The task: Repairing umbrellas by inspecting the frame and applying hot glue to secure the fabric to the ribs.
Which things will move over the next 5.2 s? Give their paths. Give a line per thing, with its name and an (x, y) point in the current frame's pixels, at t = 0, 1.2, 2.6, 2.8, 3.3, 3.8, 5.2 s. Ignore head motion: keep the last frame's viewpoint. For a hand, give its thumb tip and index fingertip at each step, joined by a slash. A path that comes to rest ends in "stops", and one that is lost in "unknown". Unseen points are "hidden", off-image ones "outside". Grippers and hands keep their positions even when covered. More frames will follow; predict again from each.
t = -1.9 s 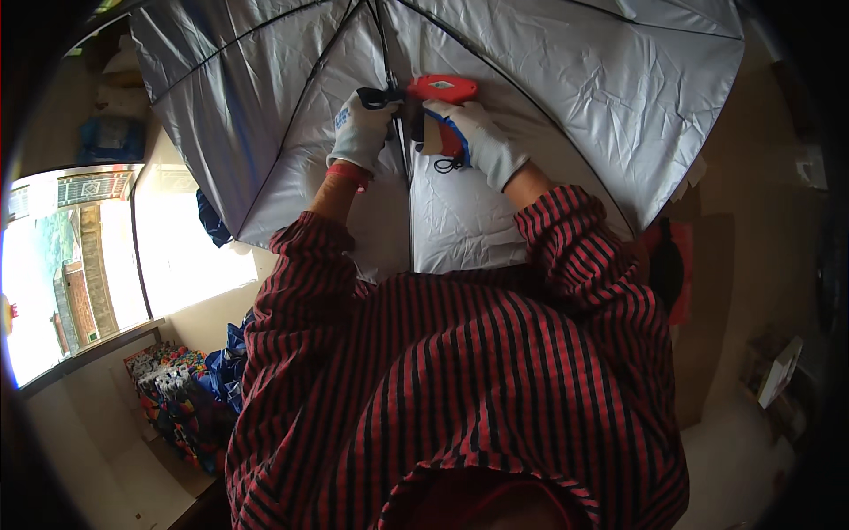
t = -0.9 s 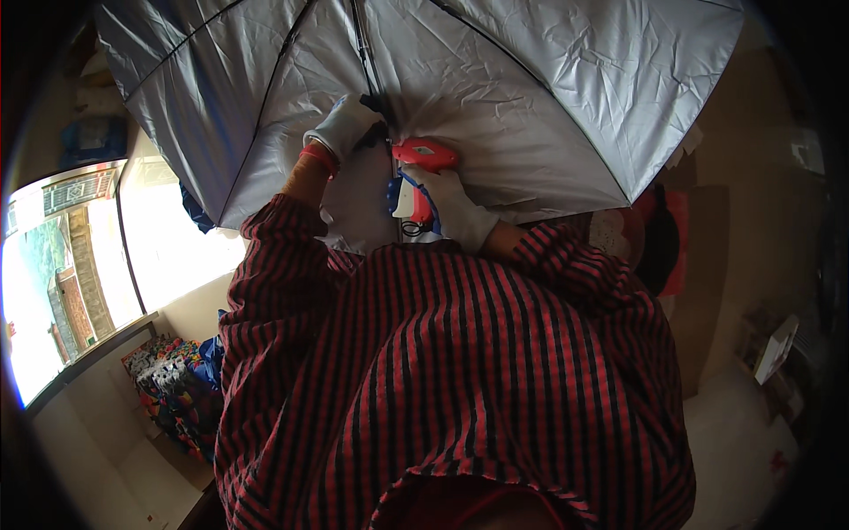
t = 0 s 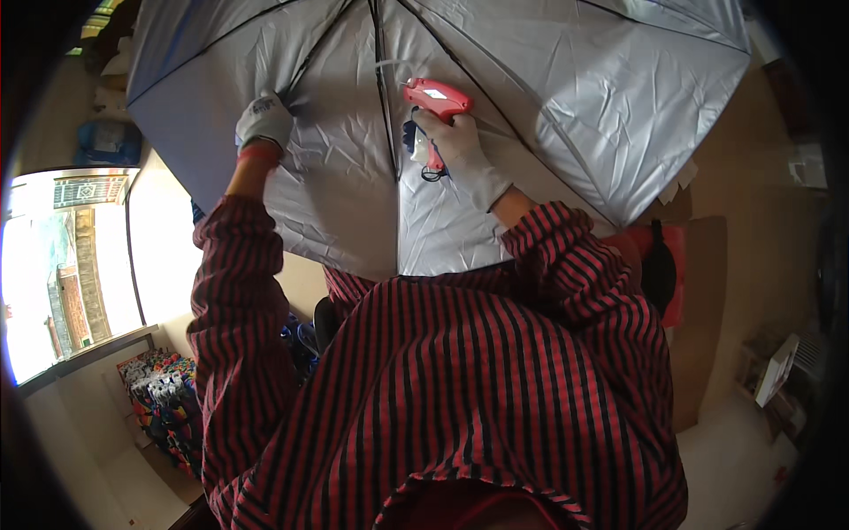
blue umbrella with silver lining: (398, 66) (409, 42) (413, 105) (411, 109) (417, 106) (412, 94) (405, 41)
red tagging gun: (438, 109) (427, 89) (432, 182) (428, 197) (434, 198) (436, 188) (433, 92)
left hand: (282, 104)/(270, 102) (392, 95)/(385, 92) (402, 147)/(388, 145) (401, 160)/(385, 154) (398, 150)/(392, 149) (400, 149)/(397, 149) (402, 92)/(394, 93)
right hand: (419, 110)/(421, 121) (410, 90)/(409, 99) (413, 187)/(418, 196) (410, 200)/(414, 211) (417, 199)/(418, 205) (415, 190)/(414, 199) (417, 96)/(417, 111)

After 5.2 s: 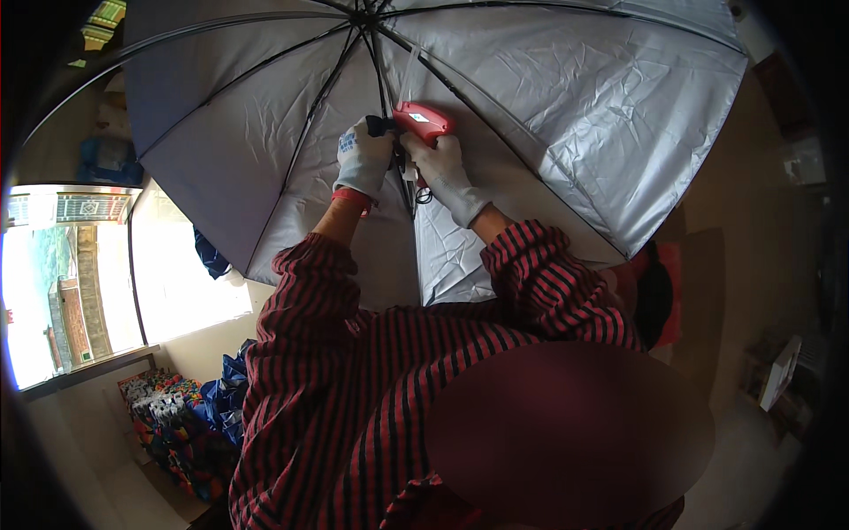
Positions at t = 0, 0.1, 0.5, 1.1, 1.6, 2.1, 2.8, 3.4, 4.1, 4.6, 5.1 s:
blue umbrella with silver lining: (395, 79) (392, 82) (392, 78) (393, 74) (403, 135) (409, 141) (402, 129) (396, 97) (390, 84) stops
red tagging gun: (422, 130) (420, 132) (426, 128) (423, 116) (441, 204) (436, 226) (444, 216) (462, 141) (428, 130) stops
left hand: (394, 130)/(386, 130) (388, 130)/(381, 129) (385, 130)/(386, 127) (389, 129)/(395, 130) (409, 174)/(399, 182) (408, 180)/(403, 187) (409, 186)/(404, 190) (331, 151)/(295, 143) (393, 137)/(378, 133) (387, 133)/(383, 133) (385, 132)/(382, 132)
right hand: (407, 135)/(408, 149) (406, 138)/(409, 152) (410, 132)/(407, 127) (404, 118)/(407, 123) (425, 207)/(429, 213) (422, 232)/(425, 245) (428, 218)/(427, 223) (440, 148)/(442, 155) (413, 132)/(412, 144) (405, 143)/(406, 153) (405, 137)/(409, 147)

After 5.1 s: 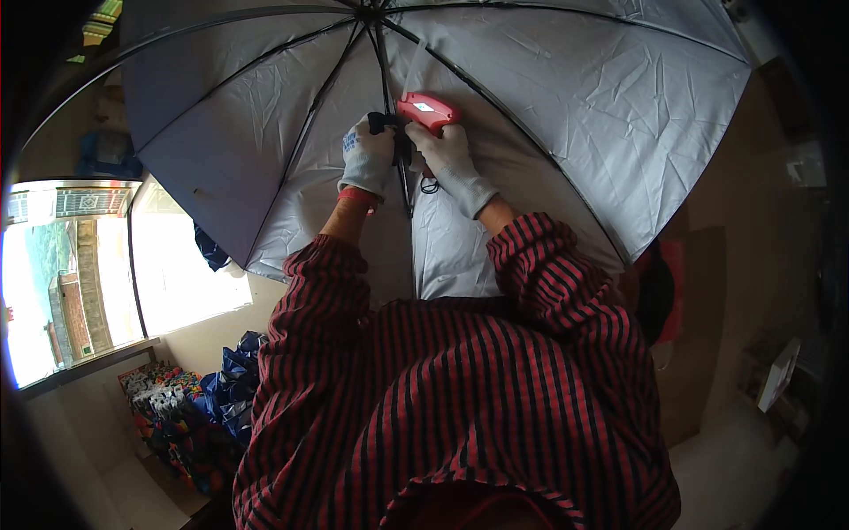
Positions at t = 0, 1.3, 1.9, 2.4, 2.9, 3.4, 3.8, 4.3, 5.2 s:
blue umbrella with silver lining: (395, 77) (395, 75) (409, 125) (411, 135) (411, 140) (407, 142) (404, 136) (400, 107) (357, 25)
red tagging gun: (427, 119) (428, 109) (448, 179) (439, 218) (441, 217) (439, 219) (441, 212) (465, 209) (624, 195)
left hand: (389, 124)/(386, 124) (387, 121)/(386, 121) (408, 158)/(400, 166) (411, 184)/(396, 178) (407, 176)/(403, 181) (405, 174)/(399, 185) (404, 173)/(397, 183) (393, 183)/(386, 177) (327, 16)/(333, 19)
right hand: (409, 129)/(413, 139) (412, 110)/(406, 111) (432, 185)/(434, 194) (423, 227)/(431, 241) (425, 225)/(429, 231) (421, 226)/(427, 229) (428, 215)/(427, 217) (451, 217)/(451, 212) (623, 210)/(638, 196)

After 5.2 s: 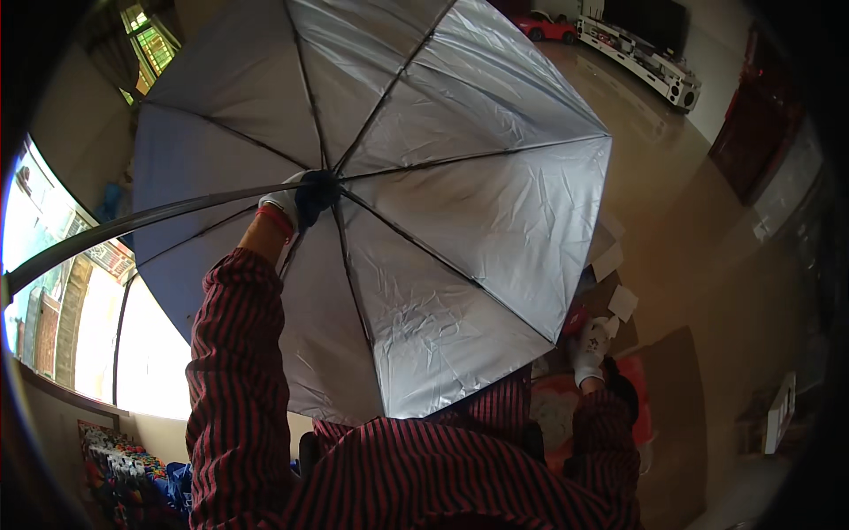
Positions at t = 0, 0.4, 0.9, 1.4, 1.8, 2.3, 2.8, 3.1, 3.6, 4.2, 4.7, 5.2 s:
blue umbrella with silver lining: (352, 192) (164, 225) (83, 362) (92, 376) (95, 406) (154, 391) (202, 379) (227, 421) (234, 410) (232, 405) (208, 430) (209, 427)
red tagging gun: (577, 322) (571, 310) (566, 305) (569, 310) stops
left hand: (331, 180)/(335, 184) (127, 206)/(142, 202) (89, 323)/(93, 328) (117, 349)/(115, 355) (105, 314)/(111, 309) (191, 346)/(204, 340) (195, 451)/(206, 442) (152, 377)/(155, 357) (150, 394)/(114, 393) (292, 439)/(295, 424) (253, 405)/(270, 388) (231, 471)/(236, 460)
right hand: (577, 336)/(589, 320) (570, 321)/(587, 305) (572, 305)/(582, 295) (555, 283)/(566, 265) (316, 408)/(319, 386) (286, 393)/(295, 400) (349, 390)/(353, 393) (340, 414)/(350, 413) (359, 405)/(363, 404) (352, 405)/(357, 411) (336, 421)/(342, 427) (342, 410)/(347, 423)

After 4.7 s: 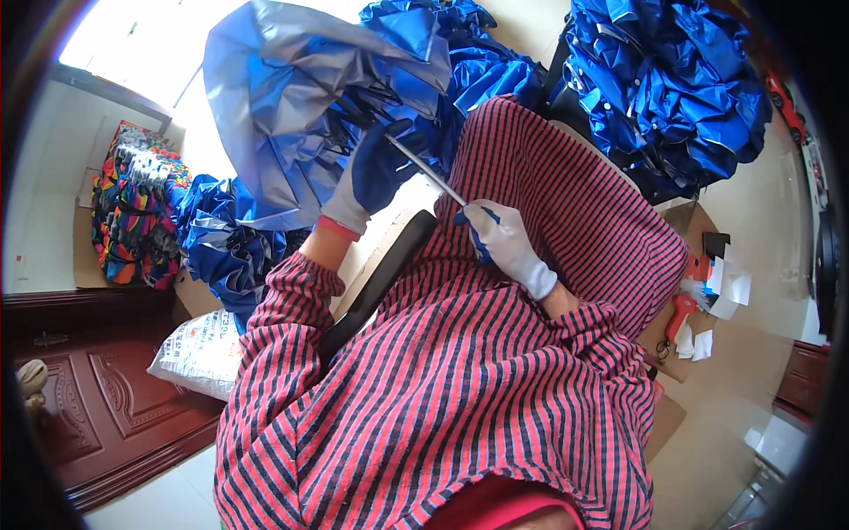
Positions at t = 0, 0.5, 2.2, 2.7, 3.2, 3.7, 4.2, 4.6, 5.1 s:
blue umbrella with silver lining: (325, 106) (326, 105) (248, 238) (321, 240) stops
blue umbrella with silver lining: (630, 26) (630, 26) (630, 26) (630, 26) (630, 26) (725, 21) hidden (735, 102) outside
left hand: (374, 130)/(406, 126) (271, 194)/(285, 186) (249, 227)/(244, 229) (467, 73)/(437, 39) outside outside unknown
right hand: (469, 210)/(462, 221) (487, 203)/(475, 221) (564, 169)/(569, 153) (566, 180)/(571, 166) (605, 205)/(608, 195) (598, 202)/(597, 193) (594, 202)/(591, 195) (604, 193)/(606, 188) (484, 250)/(484, 181)

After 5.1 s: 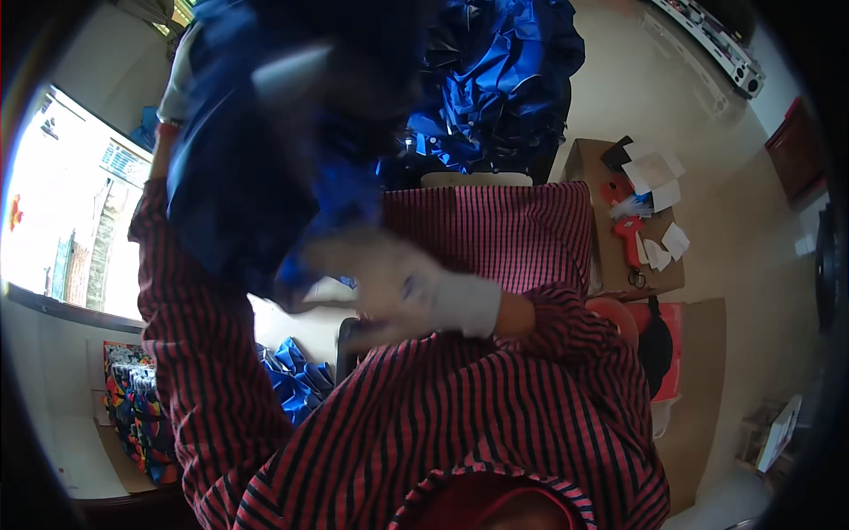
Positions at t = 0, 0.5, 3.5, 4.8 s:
blue umbrella with silver lining: (285, 132) (274, 146) (146, 156) (199, 171)
left hand: (230, 53)/(238, 28) (254, 88)/(261, 59) (156, 144)/(169, 146) (154, 206)/(150, 209)
right hand: (347, 329)/(312, 289) (347, 220)/(342, 216) (335, 270)/(343, 294) (318, 321)/(339, 335)

